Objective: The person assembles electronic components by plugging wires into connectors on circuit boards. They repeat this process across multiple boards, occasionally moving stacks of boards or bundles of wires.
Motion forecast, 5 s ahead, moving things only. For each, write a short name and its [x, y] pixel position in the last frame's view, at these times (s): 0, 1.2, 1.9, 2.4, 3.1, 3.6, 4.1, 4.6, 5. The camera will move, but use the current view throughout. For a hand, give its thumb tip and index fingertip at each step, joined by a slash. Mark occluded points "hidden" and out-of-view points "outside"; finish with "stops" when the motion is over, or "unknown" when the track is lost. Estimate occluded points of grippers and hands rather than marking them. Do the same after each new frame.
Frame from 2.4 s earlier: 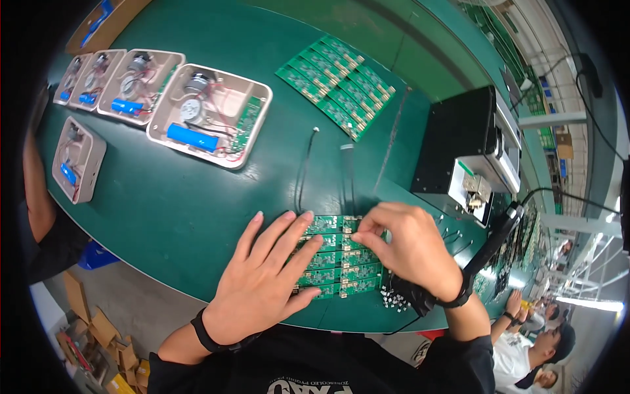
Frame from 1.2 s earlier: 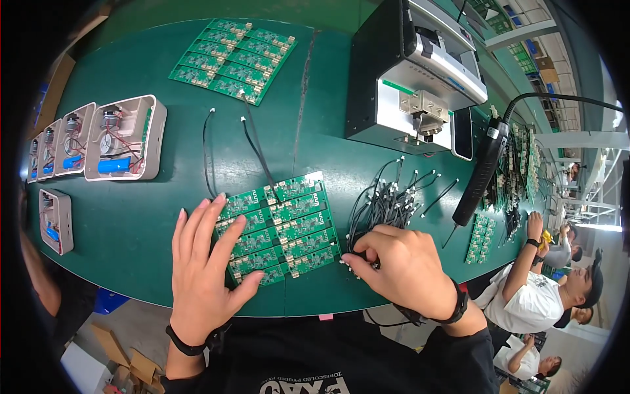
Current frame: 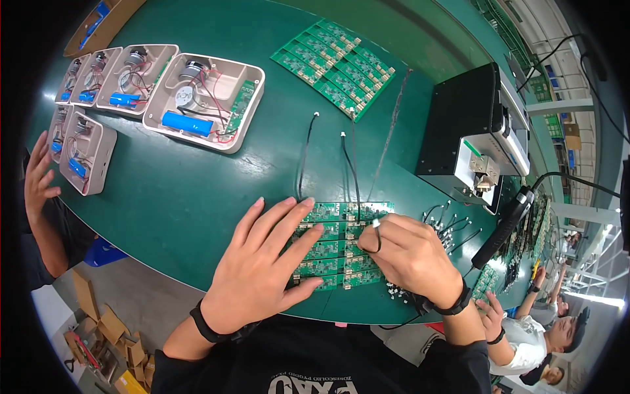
green circuit board panel: [341, 245] [343, 236] [351, 239] [342, 242] [349, 255] [337, 248] stops
black wire with white plugs: hidden hidden hidden hidden [402, 293] [323, 274] [310, 270] [384, 256] [354, 248]
left hand: [312, 279]/[315, 230] [323, 279]/[318, 227] [322, 269]/[327, 226] [322, 262]/[326, 225] [373, 291]/[382, 250] [329, 265]/[322, 266] [284, 257]/[278, 265] [302, 280]/[293, 258] [308, 282]/[302, 256]
right hand: [369, 252]/[362, 243] [391, 278]/[394, 268] [456, 280]/[457, 284] [524, 277]/[524, 272] [411, 272]/[419, 264] [354, 252]/[354, 229] [359, 252]/[340, 243] [338, 238]/[337, 230] [321, 233]/[320, 227]

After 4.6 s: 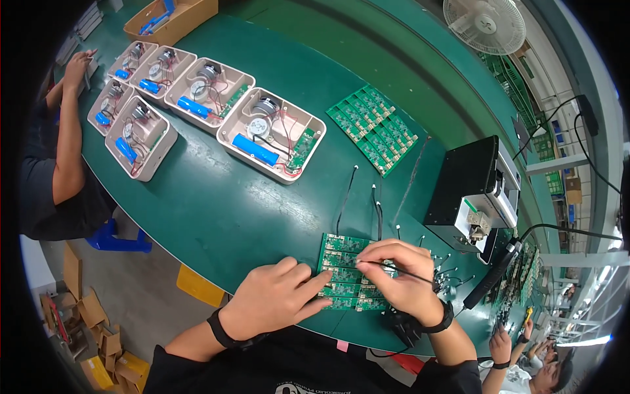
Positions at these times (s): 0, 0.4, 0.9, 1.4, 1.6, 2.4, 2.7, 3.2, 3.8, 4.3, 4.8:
black wire with white plugs: [404, 273] [379, 268] [357, 262] [350, 201] [345, 205] stops
black wire with white plugs: hidden hidden hidden hidden hidden [411, 264] [402, 262] [382, 250] [380, 251] [388, 251] [388, 251]
left hand: [325, 297]/[321, 277] [328, 300]/[327, 276] [328, 301]/[328, 277] [323, 298]/[326, 274] [321, 295]/[322, 272] [324, 308]/[333, 279] [323, 304]/[327, 270] [322, 305]/[325, 271] [316, 302]/[321, 269] [319, 301]/[324, 269] [337, 306]/[339, 298]
right hand: [362, 264]/[364, 257] [347, 260]/[348, 254] [341, 257]/[341, 253] [338, 250]/[351, 243] [332, 265]/[343, 256] [378, 298]/[381, 294] [377, 294]/[377, 290] [372, 290]/[381, 286] [367, 287]/[380, 279] [407, 257]/[409, 249] [371, 303]/[364, 296]

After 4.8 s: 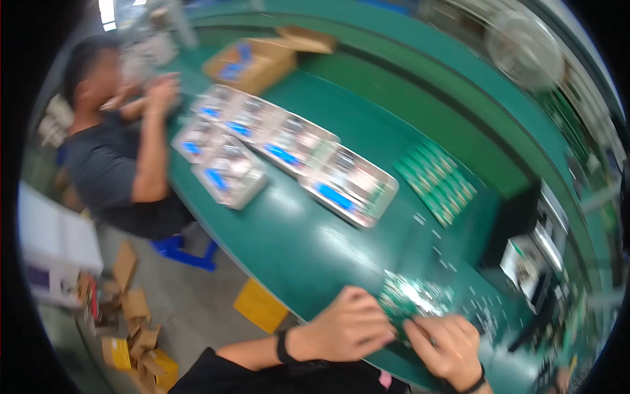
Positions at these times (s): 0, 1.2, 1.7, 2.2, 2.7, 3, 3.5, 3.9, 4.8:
black wire with white plugs: [404, 330] [426, 289] [421, 292] [401, 263] stops
black wire with white plugs: hidden hidden hidden hidden hidden [462, 322] [491, 334] [456, 334] [462, 327]
left hand: [388, 337]/[391, 330] [384, 332]/[371, 321] [388, 333]/[375, 319] [373, 329]/[363, 317] [366, 328]/[358, 317] [365, 327]/[357, 316] [394, 340]/[399, 324] [400, 347]/[407, 335] [374, 333]/[380, 319]
right hand: [418, 335]/[413, 327] [403, 309]/[404, 306] [399, 308]/[407, 308] [388, 302]/[399, 299] [467, 304]/[473, 298] [456, 325]/[461, 321] [500, 322]/[504, 322] [474, 317]/[476, 316] [431, 335]/[435, 332]

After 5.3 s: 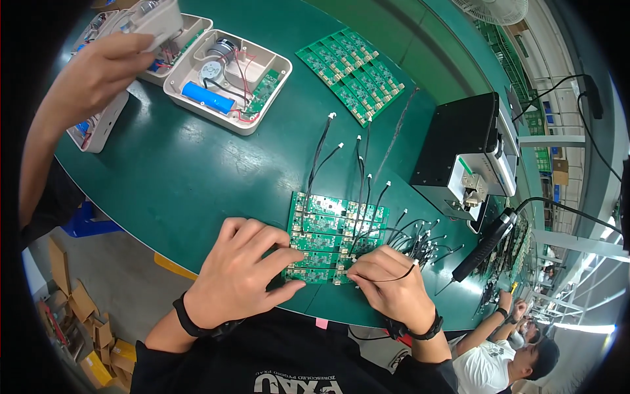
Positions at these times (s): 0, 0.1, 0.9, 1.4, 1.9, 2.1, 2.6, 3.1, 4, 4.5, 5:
black wire with white plugs: [386, 280] [385, 282] [359, 236] stops
black wire with white plugs: hidden hidden hidden [376, 251] [366, 254] [367, 256] [328, 286] [307, 290] [347, 251] [314, 218] [302, 209]
black wire with white plugs: hidden hidden hidden hidden hidden hidden [281, 205] [281, 205] [281, 205] [281, 205] [231, 216]
right hand: [354, 277]/[355, 273] [353, 277]/[353, 274] [347, 273]/[366, 267] [359, 269]/[366, 262] [362, 263]/[361, 256] [367, 261]/[367, 256] [351, 286]/[341, 284] [318, 297]/[320, 289] [321, 259]/[315, 254] [318, 254]/[329, 248] [316, 255]/[325, 232]

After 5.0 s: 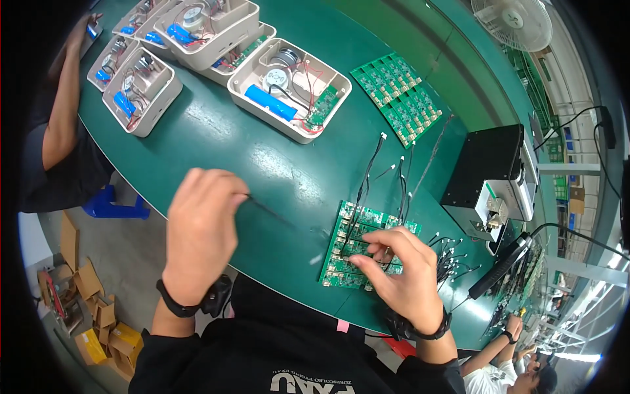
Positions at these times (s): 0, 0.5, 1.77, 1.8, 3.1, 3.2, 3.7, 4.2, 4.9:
green circuit board panel: [368, 248] [368, 248] [365, 240] [365, 240] [368, 248] [363, 249] [294, 224] [527, 307] [534, 273]
black wire with white plugs: [276, 217] [301, 264] [384, 276] [383, 276] [335, 238] [328, 234] hidden hidden hidden
left hand: [236, 200]/[238, 192] [268, 242]/[278, 234] [326, 289]/[327, 268] [326, 289]/[327, 268] [316, 281]/[317, 262] [311, 286]/[311, 267] [200, 270]/[195, 253] [385, 293]/[421, 270] [370, 277]/[402, 238]
right hand: [353, 260]/[364, 239] [330, 308]/[323, 298] [349, 283]/[346, 277] [349, 283]/[346, 277] [341, 274]/[352, 269] [377, 255]/[388, 247] [375, 267]/[387, 246] [512, 326]/[514, 317] [522, 294]/[522, 296]

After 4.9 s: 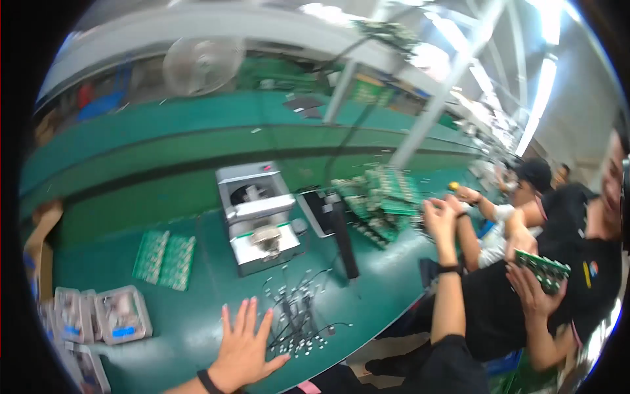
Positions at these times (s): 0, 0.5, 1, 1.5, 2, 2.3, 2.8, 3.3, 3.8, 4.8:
green circuit board panel: [164, 259] [164, 259] [208, 291] [224, 341] [230, 333] [230, 333] [230, 333] [233, 332] [236, 344] [237, 347]
black wire with white plugs: hidden hidden [328, 287] [330, 286] [323, 317] [313, 335] [296, 331] [259, 325] [241, 303] [197, 296]
left hand: [282, 351]/[264, 314] [262, 305]/[230, 249] [219, 331]/[204, 289] [207, 380]/[215, 350] [278, 360]/[269, 333] [291, 369]/[292, 359] [279, 373]/[279, 370] [257, 362]/[235, 341] [244, 376]/[224, 345] [236, 379]/[217, 346]
right hand: [423, 204]/[427, 203] [359, 313]/[353, 302] [341, 291]/[337, 285] [341, 292]/[340, 288] [364, 294]/[366, 293] [337, 317]/[339, 313] [303, 335]/[286, 315] [259, 331]/[255, 328] [226, 315]/[223, 311] [229, 320]/[230, 310]

